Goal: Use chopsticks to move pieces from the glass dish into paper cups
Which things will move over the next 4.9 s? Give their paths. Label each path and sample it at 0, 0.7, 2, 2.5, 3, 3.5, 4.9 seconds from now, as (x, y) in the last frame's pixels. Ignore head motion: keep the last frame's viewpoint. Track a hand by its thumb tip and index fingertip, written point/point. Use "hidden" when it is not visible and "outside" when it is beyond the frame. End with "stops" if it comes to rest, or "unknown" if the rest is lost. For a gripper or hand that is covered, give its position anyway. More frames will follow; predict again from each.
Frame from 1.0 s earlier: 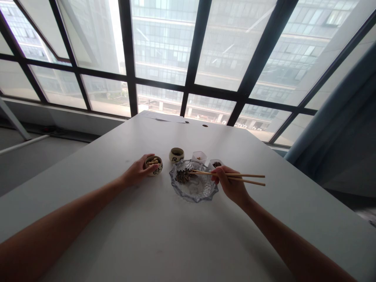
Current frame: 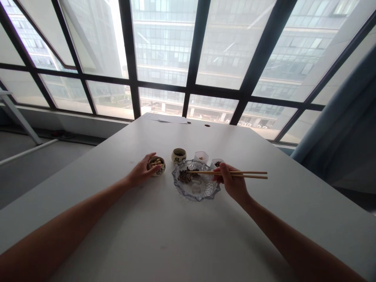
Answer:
pair of wooden chopsticks: (229, 174) (277, 156) (226, 161) (218, 168) (246, 155) (268, 155) (229, 165)
white cup with brown pieces: (217, 164) (227, 168) hidden hidden (225, 174) (227, 172) hidden
left hand: (161, 166)/(156, 154) (223, 172)/(223, 152) (166, 166)/(159, 151) (165, 169)/(158, 153) (177, 161)/(172, 148) (224, 172)/(222, 152) (165, 169)/(154, 154)
right hand: (221, 163)/(215, 173) (269, 144)/(257, 158) (218, 152)/(213, 166) (202, 161)/(207, 175) (237, 145)/(230, 158) (261, 145)/(252, 157) (219, 160)/(219, 168)

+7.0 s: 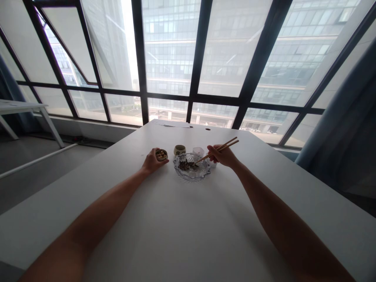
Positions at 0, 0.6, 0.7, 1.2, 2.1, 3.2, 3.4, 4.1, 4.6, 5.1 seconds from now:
pair of wooden chopsticks: (217, 151) (216, 152) (217, 153) (216, 152) (213, 153) (215, 152) (216, 152) (217, 148) (201, 144) (211, 143)
left hand: (168, 160)/(160, 149) (168, 159)/(160, 149) (168, 159)/(160, 149) (168, 159)/(160, 149) (167, 158)/(159, 149) (166, 157)/(158, 148) (172, 152)/(166, 141) (178, 155)/(183, 140) stops
right hand: (207, 146)/(209, 155) (206, 148)/(209, 157) (207, 147)/(210, 156) (206, 147)/(209, 156) (202, 150)/(207, 159) (207, 146)/(208, 155) (208, 146)/(209, 155) (213, 141)/(210, 150) (193, 140)/(195, 148) (204, 136)/(204, 146)

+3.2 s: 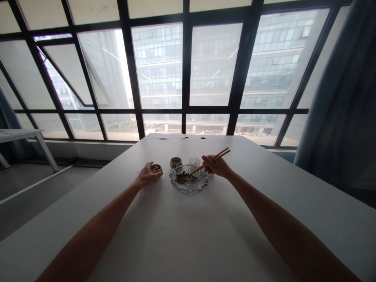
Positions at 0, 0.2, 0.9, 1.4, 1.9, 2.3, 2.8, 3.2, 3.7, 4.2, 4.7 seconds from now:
pair of wooden chopsticks: (210, 162) (210, 162) (211, 157) (195, 155) (204, 153) (206, 158) (207, 165) (210, 164) (208, 165) (210, 157) (200, 153)
left hand: (162, 172)/(153, 163) (167, 165)/(161, 155) (174, 168)/(179, 152) (175, 169)/(179, 153) (176, 168)/(178, 154) (172, 164)/(172, 157) (159, 173)/(154, 164) stops
right hand: (200, 157)/(204, 166) (202, 157)/(205, 166) (205, 151)/(204, 160) (186, 152)/(190, 160) (196, 147)/(198, 156) (196, 153)/(200, 163) (195, 163)/(203, 172) (198, 161)/(204, 171) (198, 161)/(202, 171) (201, 151)/(200, 159) (192, 147)/(194, 156)

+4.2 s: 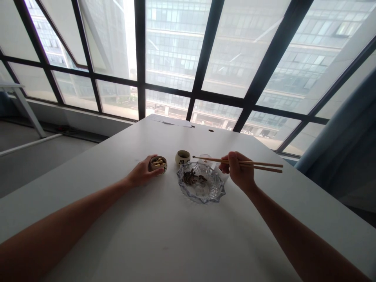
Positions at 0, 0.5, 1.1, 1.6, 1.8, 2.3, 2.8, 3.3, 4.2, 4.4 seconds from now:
pair of wooden chopsticks: (238, 162) (226, 154) (222, 164) (253, 169) (265, 171) (292, 163) (299, 165) (287, 165) (242, 179) (245, 178)
white cup with brown pieces: (225, 171) (225, 171) (225, 171) (225, 171) (225, 171) (226, 172) (233, 167) (232, 172) (227, 170) (227, 170)
left hand: (164, 170)/(158, 156) (164, 170)/(158, 156) (164, 170)/(159, 156) (164, 169)/(157, 156) (168, 163)/(160, 148) (227, 175)/(223, 154) (230, 173)/(236, 150) (231, 176)/(232, 152) (169, 159)/(166, 151) (166, 160)/(160, 151)
right hand: (227, 152)/(221, 161) (216, 144)/(213, 155) (212, 155)/(211, 166) (248, 156)/(238, 167) (258, 158)/(245, 168) (284, 152)/(269, 162) (292, 153)/(275, 163) (281, 152)/(267, 164) (229, 175)/(229, 183) (235, 172)/(232, 181)

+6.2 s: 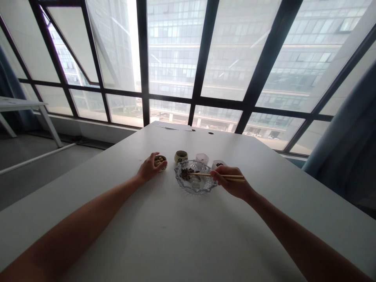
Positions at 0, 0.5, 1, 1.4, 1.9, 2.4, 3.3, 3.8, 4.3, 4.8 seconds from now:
pair of wooden chopsticks: (217, 176) (215, 176) (214, 178) (212, 177) (217, 170) (222, 175) (220, 167) (219, 163) (217, 169) (216, 170)
left hand: (166, 162)/(160, 154) (166, 162)/(160, 154) (166, 162)/(160, 154) (166, 162)/(160, 154) (169, 161)/(163, 150) (178, 163)/(187, 147) (179, 162)/(185, 153) (180, 162)/(184, 151) (180, 161)/(178, 148) (167, 166)/(160, 155)
right hand: (211, 171)/(215, 179) (209, 171)/(212, 180) (208, 172)/(210, 180) (208, 173)/(209, 180) (218, 162)/(217, 171) (217, 174)/(218, 178) unknown

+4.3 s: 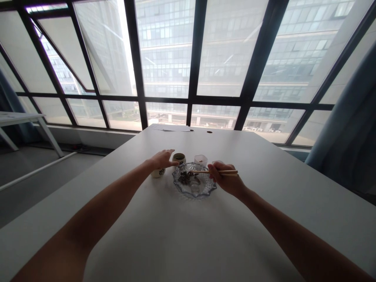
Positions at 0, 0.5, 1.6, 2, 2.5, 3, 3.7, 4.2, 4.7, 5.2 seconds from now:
pair of wooden chopsticks: (214, 172) (214, 173) (218, 170) (218, 171) (204, 165) (219, 167) (219, 167) (200, 161) (214, 165) (217, 171)
left hand: (178, 164)/(175, 151) (164, 171)/(157, 160) (166, 164)/(159, 153) (177, 166)/(181, 150) (177, 166)/(182, 149) (178, 165)/(180, 149) (162, 171)/(155, 157) stops
right hand: (208, 165)/(212, 177) (208, 166)/(212, 177) (212, 164)/(216, 175) (212, 166)/(217, 176) (199, 161)/(202, 168) (212, 158)/(215, 171) (216, 157)/(216, 168) (195, 157)/(198, 164) (208, 154)/(208, 166) (211, 161)/(212, 172)

